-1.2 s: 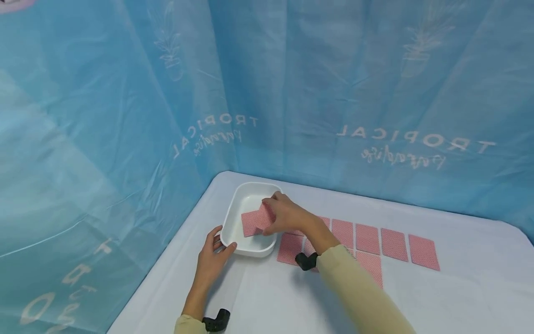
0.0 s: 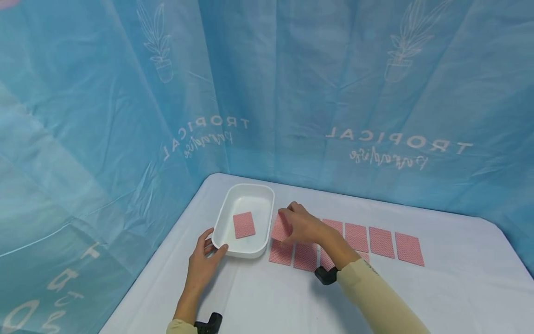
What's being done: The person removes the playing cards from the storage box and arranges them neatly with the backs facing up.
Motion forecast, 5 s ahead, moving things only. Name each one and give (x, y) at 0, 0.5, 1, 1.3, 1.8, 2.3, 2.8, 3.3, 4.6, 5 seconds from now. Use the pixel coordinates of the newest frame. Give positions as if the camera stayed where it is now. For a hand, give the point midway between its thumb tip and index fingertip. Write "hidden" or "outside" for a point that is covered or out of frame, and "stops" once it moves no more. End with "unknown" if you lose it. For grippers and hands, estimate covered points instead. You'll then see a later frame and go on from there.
red-backed playing card: (282, 228) (292, 231) (307, 235) (312, 236) (320, 239) (332, 237) (340, 242) (347, 245) (374, 259) (383, 266)
right hand: (280, 228) (291, 232) (305, 236) (311, 237) (319, 239) (329, 240) (338, 245) (344, 248) (372, 262) (379, 269)

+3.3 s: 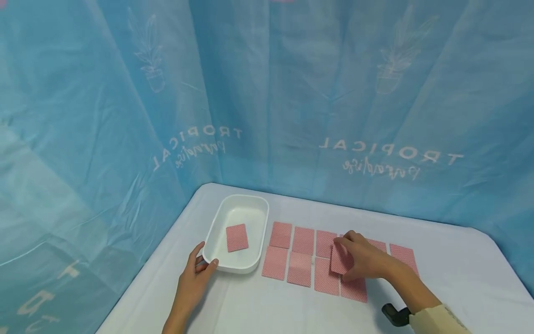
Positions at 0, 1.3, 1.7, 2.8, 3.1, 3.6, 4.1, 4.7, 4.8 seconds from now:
red-backed playing card: (341, 259) (369, 273) (378, 280) (382, 284) stops
right hand: (338, 259) (367, 274) (375, 281) (365, 270) (346, 260) (325, 255) (308, 251) (292, 250) (288, 249)

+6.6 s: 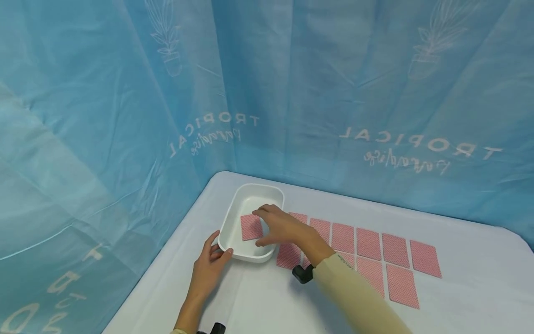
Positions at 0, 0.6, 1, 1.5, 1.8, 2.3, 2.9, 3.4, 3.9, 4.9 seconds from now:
red-backed playing card: (251, 227) (251, 227) (251, 227) (249, 228) (249, 229) (250, 230) (250, 231) (248, 234) (251, 232) (271, 216)
right hand: (254, 228) (251, 226) (248, 225) (248, 228) (248, 230) (247, 231) (247, 231) (246, 237) (248, 233) (267, 215)

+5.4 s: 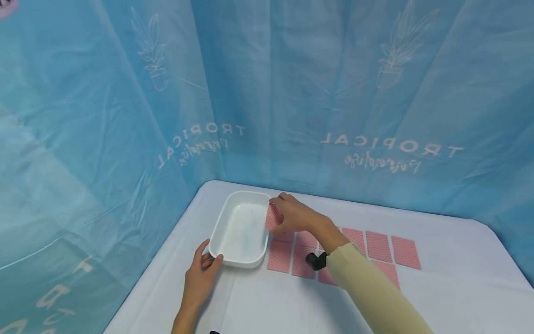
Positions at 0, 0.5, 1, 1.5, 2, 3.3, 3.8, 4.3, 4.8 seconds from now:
red-backed playing card: (274, 217) (284, 221) (296, 229) (302, 235) (310, 237) (336, 250) (352, 255) (361, 258) (370, 260)
right hand: (271, 217) (282, 222) (294, 229) (299, 236) (306, 238) (333, 249) (347, 254) (355, 258) (365, 260)

